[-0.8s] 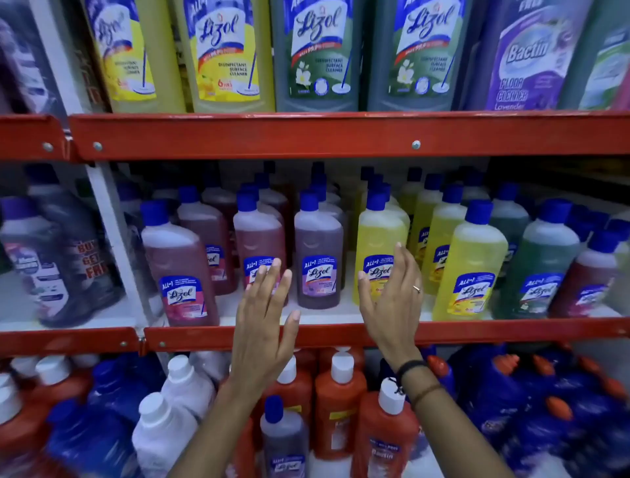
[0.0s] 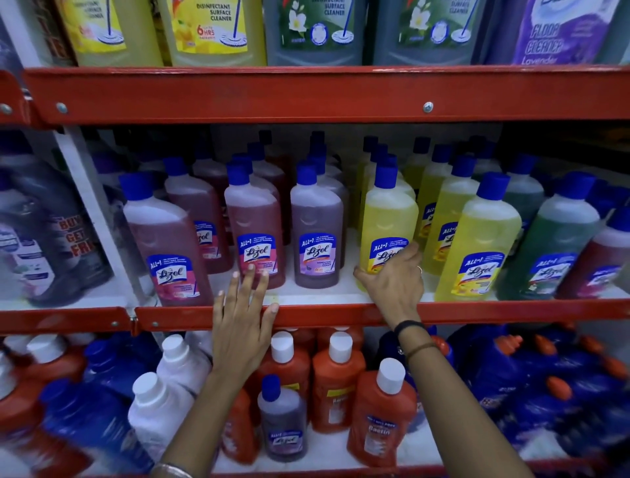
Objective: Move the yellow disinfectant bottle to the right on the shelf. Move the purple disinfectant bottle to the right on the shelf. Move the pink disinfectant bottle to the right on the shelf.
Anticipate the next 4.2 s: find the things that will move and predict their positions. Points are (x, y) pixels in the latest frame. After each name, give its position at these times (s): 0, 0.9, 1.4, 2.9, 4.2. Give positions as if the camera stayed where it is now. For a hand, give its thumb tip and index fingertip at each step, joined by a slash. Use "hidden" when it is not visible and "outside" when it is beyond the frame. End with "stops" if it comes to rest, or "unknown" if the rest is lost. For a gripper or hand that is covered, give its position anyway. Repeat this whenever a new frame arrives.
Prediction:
yellow Lizol disinfectant bottle: (387, 230) (401, 241) stops
purple Lizol disinfectant bottle: (316, 230) (316, 230) (320, 228) (327, 243) (327, 243)
pink Lizol disinfectant bottle: (255, 230) (255, 230) (255, 230) (254, 233) (248, 244)
left hand: (272, 304)/(263, 274) (254, 325)/(245, 287) (256, 326)/(246, 287) (213, 343)/(208, 305) (243, 313)/(224, 265)
right hand: (354, 269)/(411, 243) (313, 277)/(358, 252) (291, 261)/(347, 235) (229, 268)/(283, 245) (285, 275)/(276, 266)

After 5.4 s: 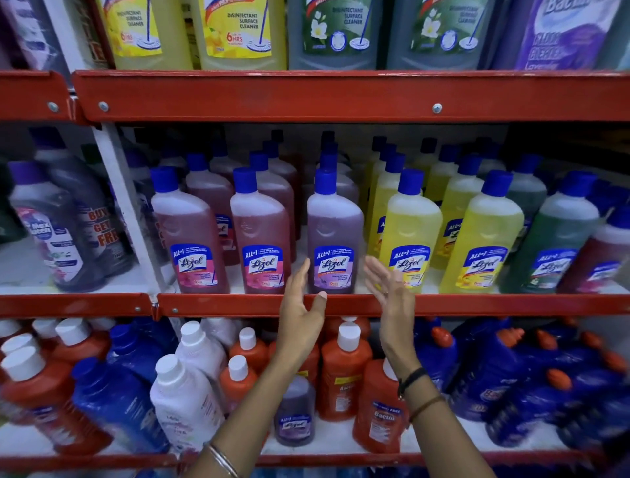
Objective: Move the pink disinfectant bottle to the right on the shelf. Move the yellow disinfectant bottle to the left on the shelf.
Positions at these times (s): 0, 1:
left hand: (323, 291)/(310, 255) (388, 303)/(376, 260)
right hand: (396, 270)/(368, 257) (474, 262)/(429, 252)

